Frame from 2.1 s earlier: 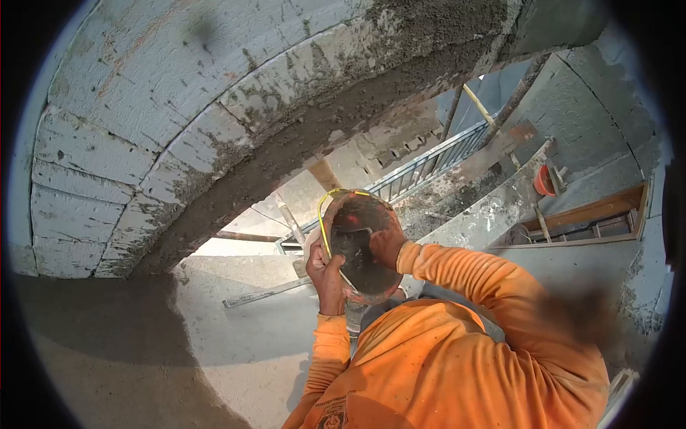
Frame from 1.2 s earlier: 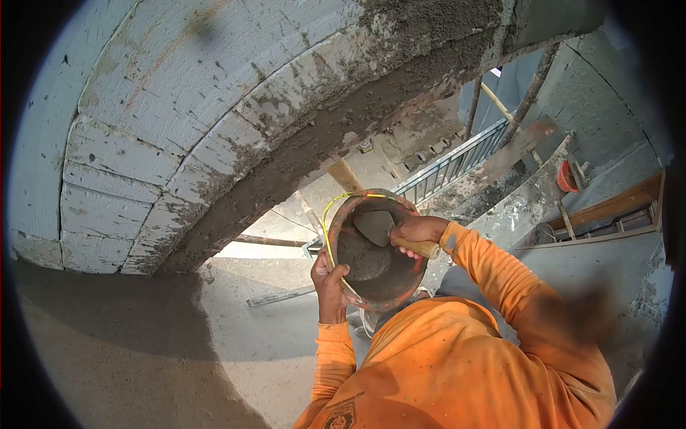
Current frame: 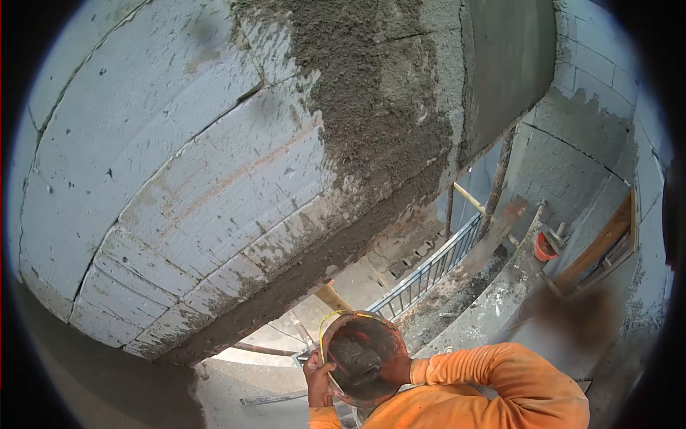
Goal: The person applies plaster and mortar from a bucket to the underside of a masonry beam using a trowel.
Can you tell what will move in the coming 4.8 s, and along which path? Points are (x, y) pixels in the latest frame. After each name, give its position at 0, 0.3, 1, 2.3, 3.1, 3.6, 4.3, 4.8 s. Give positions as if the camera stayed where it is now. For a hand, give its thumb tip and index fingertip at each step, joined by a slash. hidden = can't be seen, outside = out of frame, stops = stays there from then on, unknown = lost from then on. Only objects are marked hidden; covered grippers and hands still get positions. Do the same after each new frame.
red bucket with yellow handle: (364, 357) (369, 361) (361, 355) (329, 367) (323, 385) (337, 374) (345, 363) (321, 378)
steel trowel with wooden handle: (376, 370) (385, 355) (384, 357) (451, 251) (249, 360) (363, 355) (379, 365) (576, 191)
left hand: (332, 366)/(328, 352) (339, 353)/(333, 339) (341, 364)/(338, 353) (295, 361)/(285, 343) (302, 395)/(288, 377) (322, 381)/(312, 367) (321, 376)/(310, 362) (299, 385)/(288, 372)
right hand: (388, 376)/(388, 373) (393, 369)/(397, 364) (396, 360)/(401, 353) (469, 261)/(449, 260) (274, 374)/(261, 355) (374, 362)/(376, 357) (391, 364)/(382, 372) (581, 228)/(551, 190)

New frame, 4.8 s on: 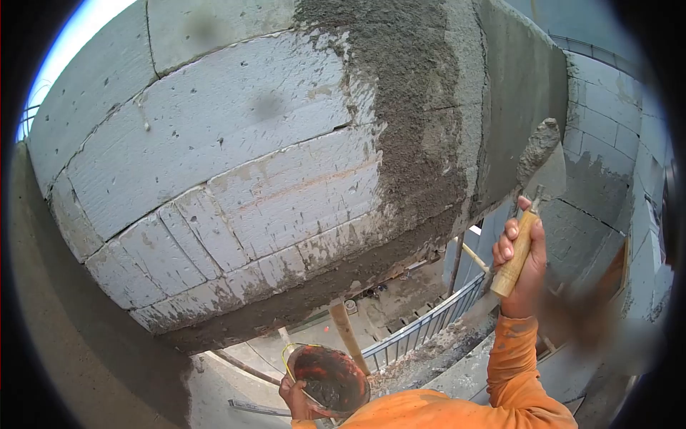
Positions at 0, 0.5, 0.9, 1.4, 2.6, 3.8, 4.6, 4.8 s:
red bucket with yellow handle: (328, 381) (327, 380) (331, 380) (355, 362) (330, 377) (355, 362) (364, 359) (356, 362)
steel trowel with wooden handle: (537, 199) (355, 229) (378, 355) (373, 386) (581, 225) (358, 381) (377, 384) (376, 385)
left hand: (305, 384)/(297, 371) (300, 380)/(292, 366) (309, 385)/(303, 371) (339, 368)/(333, 353) (307, 381)/(300, 368) (334, 373)/(326, 354) (348, 366)/(344, 352) (333, 375)/(327, 358)
right hand: (542, 220)/(523, 202) (357, 256)/(362, 232) (389, 365)/(388, 360) (373, 392)/(378, 391) (554, 218)/(563, 200) (368, 392)/(362, 384) (381, 386)/(386, 388) (386, 386)/(387, 394)

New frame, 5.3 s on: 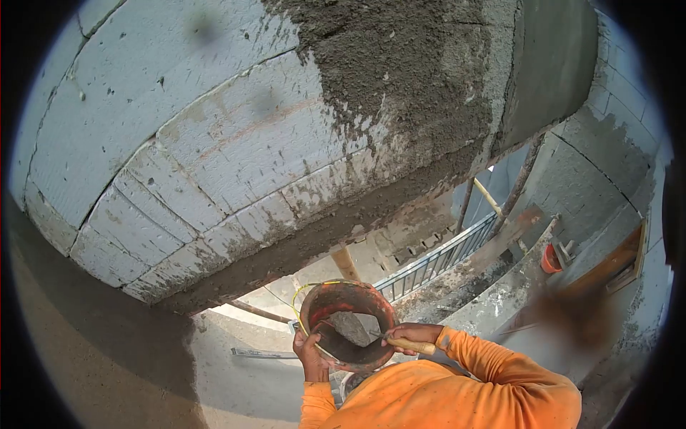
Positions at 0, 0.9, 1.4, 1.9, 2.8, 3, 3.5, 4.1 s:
red bucket with yellow handle: (347, 325) (371, 319) (389, 292) (404, 311) (400, 308) (396, 313) (393, 316) (393, 322)
steel trowel with wooden handle: (383, 339) (559, 283) (451, 308) (414, 309) (422, 325) (444, 309) (644, 148) (226, 135)
left hand: (319, 337)/(312, 326) (335, 315)/(332, 314) (351, 297)/(351, 291) (388, 313)/(388, 293) (367, 304)/(362, 297) (364, 308)/(361, 299) (360, 311)/(353, 307) (355, 317)/(352, 314)
right hand: (392, 338)/(384, 347) (528, 255)/(552, 252) (449, 331)/(453, 316) (414, 326)/(417, 321) (430, 324)/(419, 333) (451, 318)/(436, 322) (646, 159)/(631, 130) (233, 183)/(229, 136)

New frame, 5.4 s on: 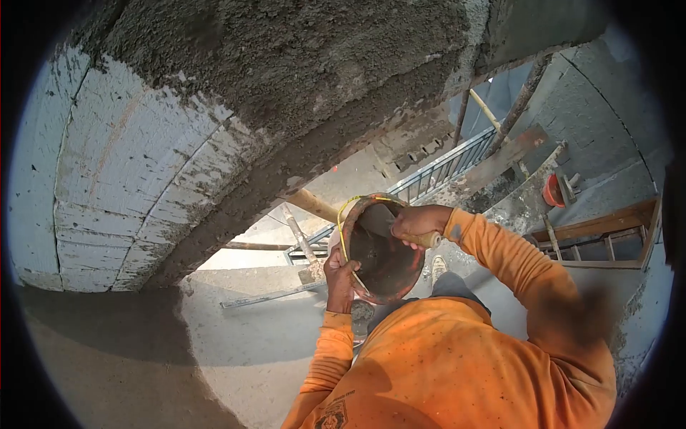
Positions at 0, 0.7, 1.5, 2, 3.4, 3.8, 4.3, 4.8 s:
red bucket with yellow handle: (383, 249) (397, 241) (410, 234) (394, 235) (405, 246) (409, 234) stops
steel trowel with wooden handle: (393, 227) (416, 203) (395, 238) (390, 258) (407, 225) (420, 221) (417, 217) (416, 248)
left hand: (355, 264)/(350, 254) (369, 244)/(367, 226) (371, 241)/(364, 230) (351, 239)/(347, 229) (366, 248)/(369, 216) (382, 232)/(381, 211) stops
right hand: (396, 236)/(403, 245) (430, 234)/(428, 208) (403, 258)/(405, 246) (409, 271)/(403, 255) (416, 248)/(418, 247) (427, 249)/(428, 232) (422, 245)/(424, 234) (423, 262)/(422, 257)

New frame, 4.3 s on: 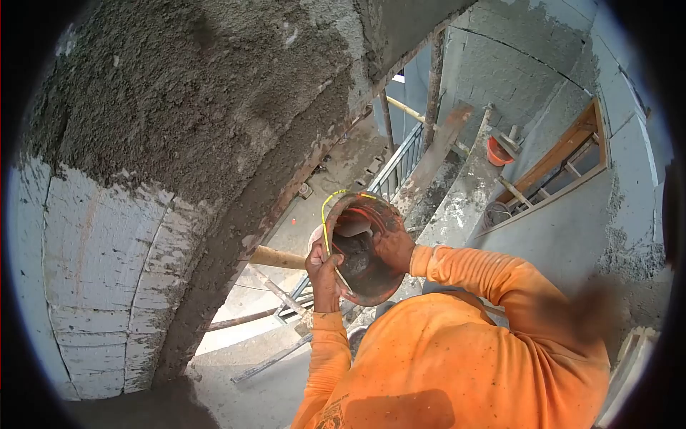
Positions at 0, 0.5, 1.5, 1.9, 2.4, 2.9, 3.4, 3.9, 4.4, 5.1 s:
red bucket with yellow handle: (362, 248) (363, 249) (353, 264) (352, 270) (337, 283) (320, 320) (330, 322) (326, 300) (318, 310) (302, 317)
steel trowel with wooden handle: (370, 231) (381, 258) (368, 276) (361, 237) (363, 283) (337, 282) (171, 142) (301, 208) (324, 289) (298, 280)
left hand: (341, 260)/(333, 236) (340, 259)/(331, 238) (343, 278)/(336, 280) (341, 287)/(334, 291) (319, 320)/(310, 321) (308, 356)/(296, 349) (319, 353)/(313, 355) (316, 330)/(307, 332) (314, 338)/(291, 331) (305, 337)/(298, 341)
right hand: (385, 253)/(383, 243) (393, 268)/(391, 264) (380, 286)/(382, 278) (378, 257)/(377, 247) (378, 275)/(379, 275) (354, 280)/(344, 271) (175, 124)/(194, 139) (310, 198)/(301, 191) (342, 294)/(333, 288) (321, 289)/(314, 282)

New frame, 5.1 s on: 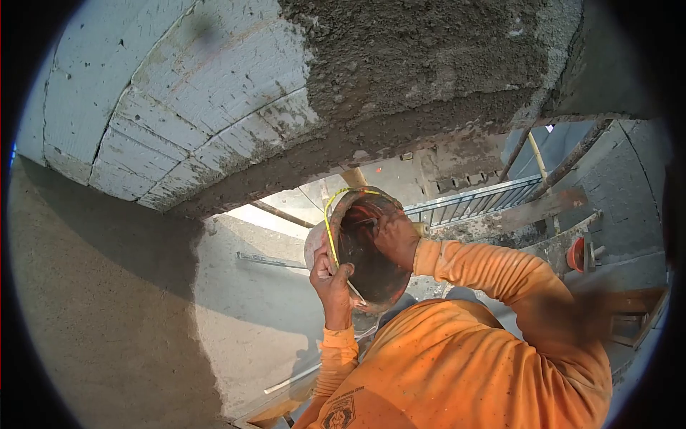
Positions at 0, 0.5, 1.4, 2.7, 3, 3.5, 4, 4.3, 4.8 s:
red bucket with yellow handle: (362, 249) (358, 250) (315, 289) (361, 277) (367, 269) (351, 281) (342, 282) (344, 265) (354, 258)
steel trowel with wooden handle: (376, 218) (379, 257) (382, 298) (419, 120) (484, 81) (484, 206) (421, 267) (391, 271) (351, 256)
left hand: (350, 267)/(342, 266) (357, 276)/(342, 281) (298, 307)/(284, 297) (331, 294)/(321, 289) (335, 284)/(326, 282) (324, 295)/(319, 291) (316, 306)/(305, 290) (318, 291)/(307, 273) (331, 267)/(321, 248)
right hand: (387, 239)/(386, 230) (385, 266)/(389, 260) (403, 281)/(402, 286) (438, 125)/(433, 132) (509, 86)/(497, 90) (513, 197)/(498, 181) (441, 264)/(429, 261) (395, 275)/(399, 280) (371, 266)/(375, 258)

